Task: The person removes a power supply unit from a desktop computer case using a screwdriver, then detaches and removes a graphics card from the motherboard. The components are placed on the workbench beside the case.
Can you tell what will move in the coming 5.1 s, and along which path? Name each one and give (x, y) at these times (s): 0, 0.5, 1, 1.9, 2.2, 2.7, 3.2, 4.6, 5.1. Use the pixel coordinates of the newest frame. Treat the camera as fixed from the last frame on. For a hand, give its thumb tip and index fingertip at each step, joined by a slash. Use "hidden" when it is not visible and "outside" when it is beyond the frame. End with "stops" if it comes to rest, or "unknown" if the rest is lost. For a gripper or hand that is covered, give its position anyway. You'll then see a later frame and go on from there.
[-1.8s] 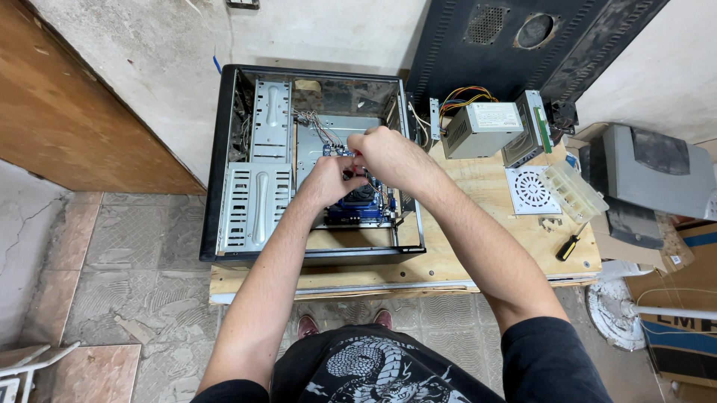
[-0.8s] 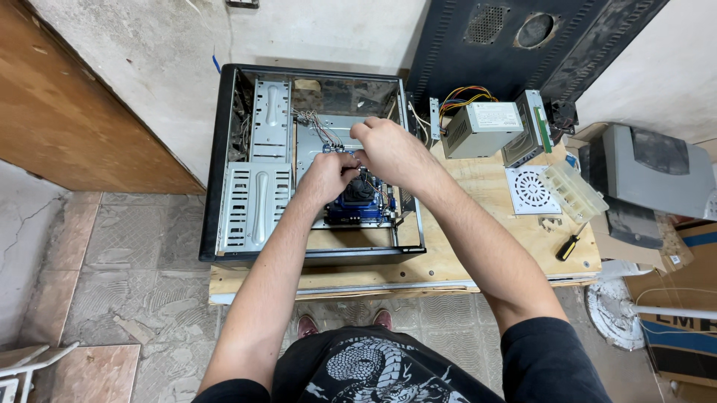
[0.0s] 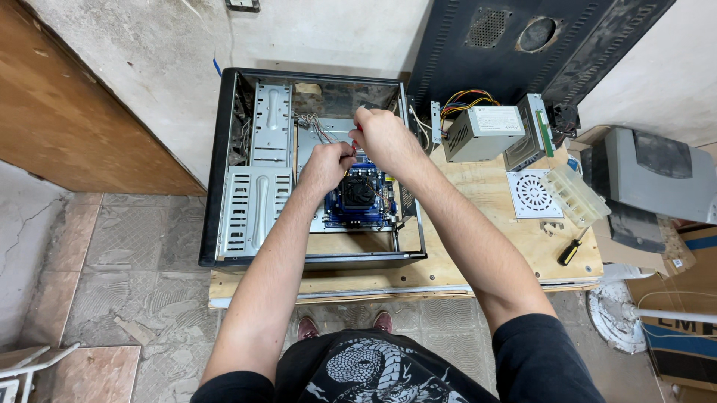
red-handled screwdriver: (355, 147) (354, 146) (354, 147) (355, 149) (355, 149) (357, 148) (353, 133) (394, 157) (454, 171)
black CPU fan: (358, 190) (358, 190) (358, 190) (358, 190) (358, 190) (358, 190) (358, 190) (362, 192) (366, 176)
left hand: (352, 162)/(353, 157) (353, 165)/(351, 161) (359, 166)/(350, 161) (356, 165)/(347, 164) (362, 165)/(350, 157) (353, 164)/(353, 159) (355, 160)/(348, 157) (351, 211)/(356, 181) (362, 194)/(361, 157)
right hand: (358, 133)/(359, 126) (351, 143)/(361, 134) (359, 140)/(364, 133) (348, 147)/(355, 127) (361, 148)/(360, 148) (365, 145)/(359, 150) (344, 140)/(357, 129) (401, 144)/(412, 139) (468, 157)/(476, 154)

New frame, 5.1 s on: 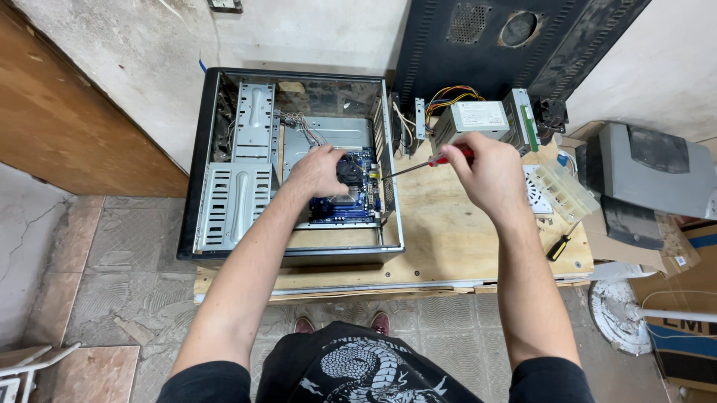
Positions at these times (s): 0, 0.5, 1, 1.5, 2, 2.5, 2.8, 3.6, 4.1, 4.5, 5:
red-handled screwdriver: (431, 163) (522, 179) (473, 203) (477, 213) (478, 211) (479, 210) (471, 174) (379, 151) (382, 148) stops
black CPU fan: (348, 171) (401, 135) (466, 134) (475, 116) stops
left hand: (345, 189)/(345, 153) (396, 156)/(398, 116) (461, 154)/(461, 116) (474, 133)/(472, 100) (473, 129)/(471, 95) (474, 138)/(474, 123) (436, 146)/(441, 142) (312, 171)/(314, 166) (321, 145)/(324, 145) stops
right hand: (444, 149)/(453, 146) (575, 150)/(551, 151) (462, 202)/(471, 194) (471, 204)/(477, 192) (473, 204)/(478, 192) (474, 201)/(477, 190) (464, 172)/(471, 152) (374, 151)/(383, 132) (381, 147)/(387, 132) stops

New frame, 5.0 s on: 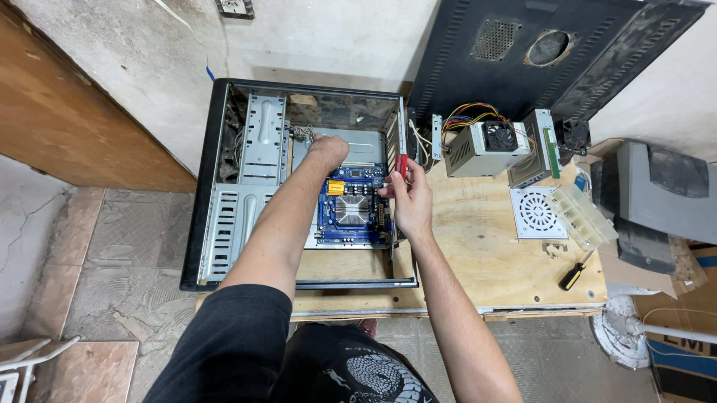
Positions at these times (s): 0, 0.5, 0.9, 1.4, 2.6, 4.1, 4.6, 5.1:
left hand: (335, 155)/(337, 160) (333, 155)/(337, 160) (332, 155)/(336, 157) (330, 152)/(333, 157) (314, 161)/(315, 160) (307, 163)/(312, 164) (316, 157)/(320, 160) (309, 163)/(308, 162)

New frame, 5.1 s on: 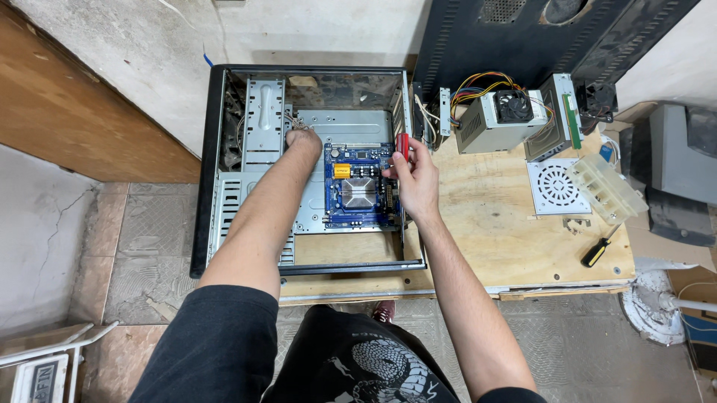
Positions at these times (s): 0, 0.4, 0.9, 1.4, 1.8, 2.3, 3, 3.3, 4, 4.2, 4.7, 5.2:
red-handled screwdriver: (402, 153) (401, 152) (403, 151) (404, 153) (385, 141) (365, 121) (360, 127) stops
left hand: (311, 148)/(311, 146) (308, 153)/(311, 150) (307, 158)/(306, 155) (311, 149)/(315, 150) (339, 141)/(344, 144) (335, 140)/(345, 131) (335, 151)/(354, 133) (333, 152)/(353, 134) (333, 153)/(355, 133) (332, 153)/(355, 133) (334, 154)/(355, 136) (328, 162)/(330, 152)
right hand: (399, 154)/(403, 139) (398, 154)/(401, 140) (399, 153)/(403, 140) (401, 154)/(404, 140) (388, 126)/(400, 113) (364, 109)/(378, 104) (360, 117)/(368, 112) (359, 118)/(367, 113) (358, 119)/(366, 114) (358, 119)/(365, 115) (358, 119)/(365, 116) (364, 112)/(372, 109)

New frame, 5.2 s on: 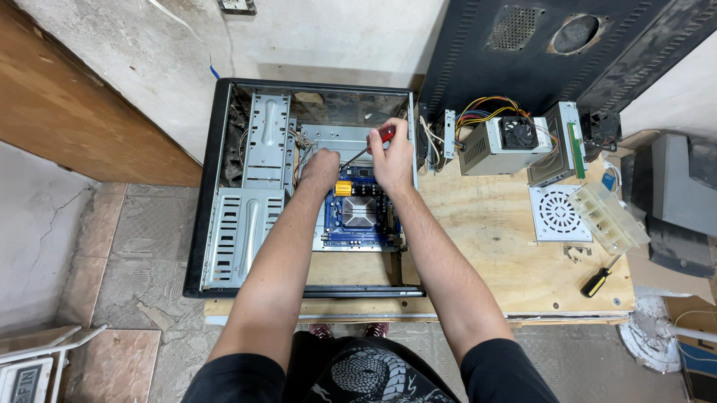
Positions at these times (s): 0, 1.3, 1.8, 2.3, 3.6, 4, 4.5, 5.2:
red-handled screwdriver: (369, 147) (434, 193) (489, 225) (512, 221) (473, 215) (423, 207) (405, 195) (393, 191)
silver coin battery: hidden (393, 149) (469, 157) hidden hidden hidden hidden hidden
left hand: (334, 175)/(337, 165) (391, 152)/(394, 137) (471, 159)/(472, 154) (505, 128)/(505, 125) (474, 139)/(471, 137) (395, 179)/(401, 168) (355, 194)/(360, 192) (373, 205)/(379, 205)
right hand: (376, 130)/(384, 128) (442, 216)/(444, 197) (478, 233)/(479, 234) (500, 232)/(500, 232) (464, 229)/(464, 227) (424, 222)/(426, 216) (394, 191)/(398, 179) (386, 186)/(387, 187)

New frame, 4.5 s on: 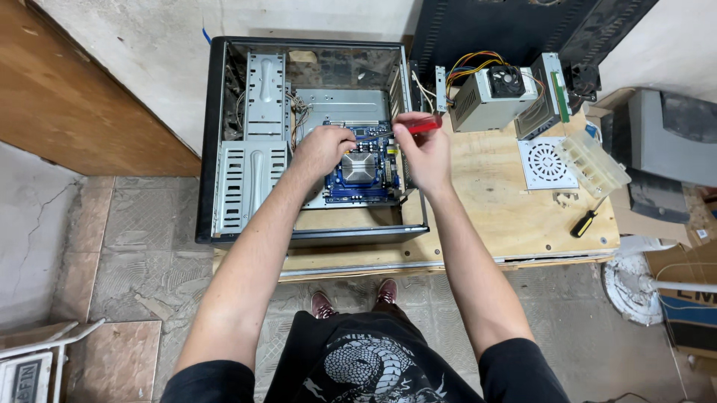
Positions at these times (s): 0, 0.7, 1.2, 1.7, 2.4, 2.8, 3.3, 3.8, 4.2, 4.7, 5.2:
red-handled screwdriver: (406, 130) (393, 132) (355, 123) (354, 126) (353, 126) (352, 126) (354, 127) stops
left hand: (355, 143)/(359, 142) (374, 149)/(379, 151) (340, 141)/(339, 147) stops
right hand: (396, 127)/(399, 115) (386, 126)/(386, 130) (366, 145)/(364, 144) (363, 152)/(370, 152) (352, 149)/(372, 165) (366, 160)/(372, 156) (377, 168)/(379, 166) (378, 162)/(377, 162) (379, 160)/(373, 158) (380, 161)/(379, 161) (377, 163)/(376, 164)

